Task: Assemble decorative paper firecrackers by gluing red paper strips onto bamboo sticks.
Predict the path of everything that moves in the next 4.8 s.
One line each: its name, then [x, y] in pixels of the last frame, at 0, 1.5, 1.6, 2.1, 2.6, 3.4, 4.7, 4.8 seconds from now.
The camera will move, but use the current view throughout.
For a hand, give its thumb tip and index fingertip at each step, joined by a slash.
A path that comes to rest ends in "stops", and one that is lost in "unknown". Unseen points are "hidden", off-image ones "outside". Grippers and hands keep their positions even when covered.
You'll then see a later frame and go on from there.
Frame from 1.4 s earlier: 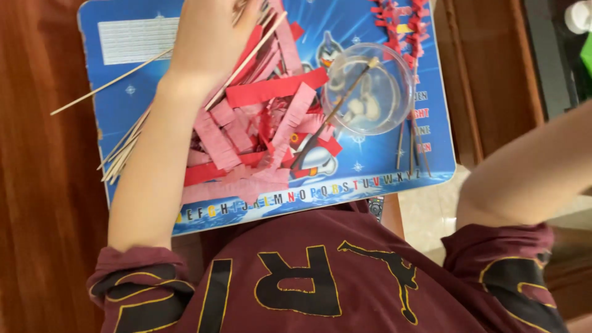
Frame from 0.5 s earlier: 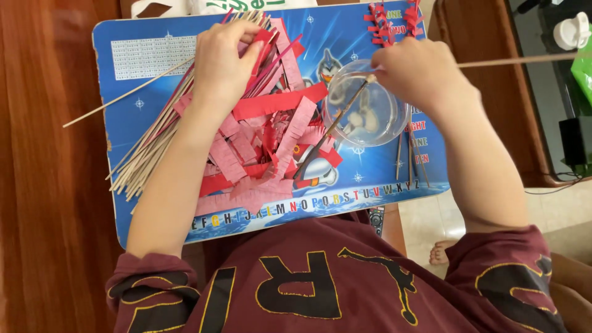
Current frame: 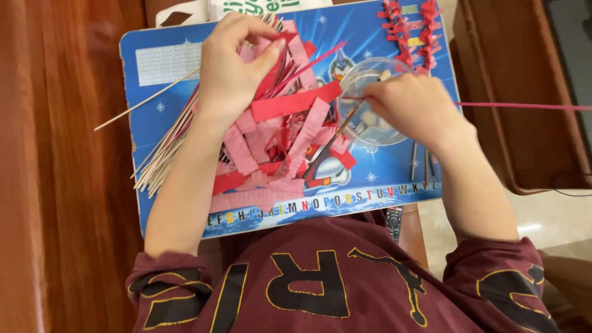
bamboo stick with a pink side: [469, 105] [461, 123] [463, 124] [448, 132] [422, 141] [358, 145] [358, 156] [358, 156]
red and pink fringed paper strip: [295, 101] [289, 100] [294, 100] [277, 80] [297, 83] [327, 107] stops
left hand: [278, 44]/[270, 37] [264, 103]/[261, 98] [266, 106]/[262, 99] [258, 89]/[254, 83] [286, 100]/[278, 94] [311, 108]/[311, 92] [312, 119]/[320, 99] [311, 119]/[319, 99]
right hand: [369, 101]/[372, 99] [370, 106]/[366, 99] [371, 107]/[368, 99] [371, 100]/[371, 93] [364, 108]/[364, 101] [344, 129]/[342, 121] [339, 136]/[338, 126] [339, 135]/[337, 127]

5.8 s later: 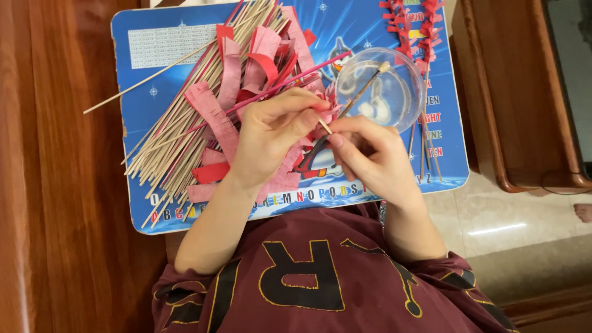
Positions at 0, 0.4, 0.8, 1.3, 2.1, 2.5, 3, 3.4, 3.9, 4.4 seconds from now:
bamboo stick with a pink side: [355, 164] [349, 147] [335, 135] [330, 128] [328, 136] [326, 141] [330, 140] [334, 147] [323, 128] [321, 126]
red and pink fringed paper strip: [326, 107] [321, 101] [329, 92] [321, 81] [326, 96] [324, 105] [332, 99] [332, 106] [314, 93] [314, 91]
left hand: [316, 119]/[326, 108] [305, 86]/[310, 77] [305, 81]/[311, 65] [294, 76]/[304, 58] [289, 84]/[297, 69] [292, 87]/[303, 75] [291, 87]/[307, 77] [306, 94]/[321, 93] [277, 77]/[291, 67] [291, 85]/[305, 76]
right hand: [335, 138]/[329, 132] [328, 136]/[337, 120] [327, 126]/[336, 124] [324, 126]/[332, 121] [321, 128]/[330, 126] [322, 135]/[326, 131] [330, 128]/[328, 130] [333, 127]/[327, 128] [319, 130]/[323, 120] [322, 131]/[319, 121]

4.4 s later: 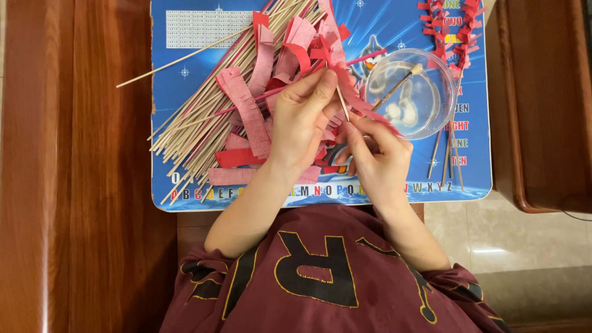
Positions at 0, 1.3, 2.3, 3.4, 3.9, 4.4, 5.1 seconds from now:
bamboo stick with a pink side: [350, 123] [339, 108] [348, 105] [348, 100] [352, 106] [348, 102] [349, 92]
red and pink fringed paper strip: [347, 88] [331, 63] [343, 55] [335, 50] [340, 52] [333, 42] [340, 21]
left hand: [325, 80]/[341, 71] [313, 59]/[327, 49] [334, 79]/[354, 78] [337, 80]/[346, 71] [344, 92]/[357, 92] [337, 86]/[345, 80] [341, 72]/[348, 69]
right hand: [349, 129]/[347, 119] [343, 113]/[340, 111] [356, 115]/[344, 121] [348, 120]/[347, 112] [364, 125]/[342, 130] [356, 124]/[345, 116] [423, 91]/[412, 68]

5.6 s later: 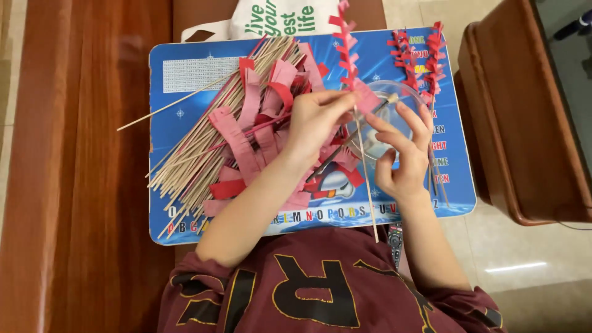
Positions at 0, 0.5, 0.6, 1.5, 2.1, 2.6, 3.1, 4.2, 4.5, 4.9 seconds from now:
bamboo stick with a pink side: [357, 122] [353, 124] [353, 120] [347, 106] [340, 116] [343, 125] [342, 126] [352, 116] [347, 118] [347, 125]
red and pink fringed paper strip: [349, 57] [340, 63] [341, 60] [324, 50] [312, 49] [304, 66] [311, 67] [328, 55] [313, 57] [312, 62]
left hand: [350, 96]/[356, 97] [347, 95]/[354, 95] [347, 96]/[354, 95] [345, 111]/[354, 107] [341, 117]/[350, 110] [347, 129]/[351, 117] [345, 134]/[353, 128] [357, 134]/[364, 133] [349, 129]/[353, 122] [348, 130]/[352, 121]
right hand: [392, 145]/[383, 134] [394, 145]/[381, 138] [392, 146]/[379, 137] [362, 159]/[362, 149] [362, 165]/[355, 156] [362, 173]/[359, 165] [365, 173]/[352, 170] [368, 167]/[357, 168] [362, 166]/[371, 156] [370, 166]/[367, 160]

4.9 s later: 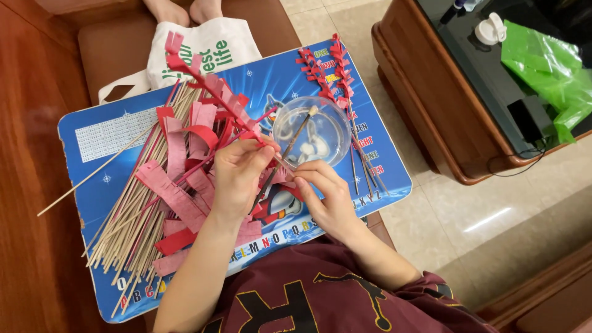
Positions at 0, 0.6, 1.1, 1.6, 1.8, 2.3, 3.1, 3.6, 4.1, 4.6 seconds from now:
bamboo stick with a pink side: [266, 148] [329, 118] [352, 113] [358, 124] [358, 124] [358, 124] hidden hidden hidden hidden
red and pink fringed paper strip: [220, 93] [294, 63] [328, 70] stops
plain bamboo stick: [103, 167] [103, 167] [103, 167] [103, 167] [103, 167] [103, 167] [99, 157] [62, 170] [221, 102] hidden
pale bamboo stick: hidden hidden hidden hidden [205, 184] [213, 166] [214, 186] stops
left hand: [269, 152]/[270, 143] [262, 183]/[260, 161] [231, 179]/[227, 166] [210, 177]/[208, 164] [213, 189]/[208, 173] [207, 177]/[203, 166] [114, 140]/[112, 136] [83, 136]/[76, 140] [186, 153]/[185, 140] [180, 121]/[169, 140]
right hand: [298, 181]/[295, 177] [342, 146]/[345, 144] [359, 122]/[365, 114] [422, 151]/[472, 107] [446, 188]/[480, 133] [272, 162]/[268, 151] [262, 120]/[265, 134] [244, 124]/[245, 127] [230, 118]/[218, 113] unknown

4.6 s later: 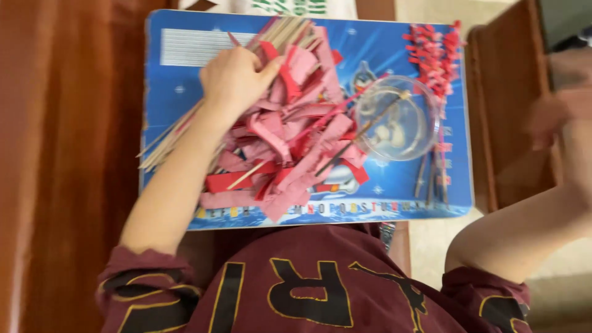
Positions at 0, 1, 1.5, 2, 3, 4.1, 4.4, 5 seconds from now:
plain bamboo stick: hidden hidden [438, 150] [410, 146] [404, 159] [400, 169] stops
red and pink fringed paper strip: [287, 72] [390, 89] [409, 130] [391, 145] [409, 106] [407, 114] stops
left hand: [282, 60]/[260, 76] [368, 150]/[366, 140] [380, 187]/[404, 144] [397, 122]/[398, 110] [380, 89]/[389, 73] [376, 100]/[387, 90] [379, 101]/[389, 92] [375, 102]/[379, 93]

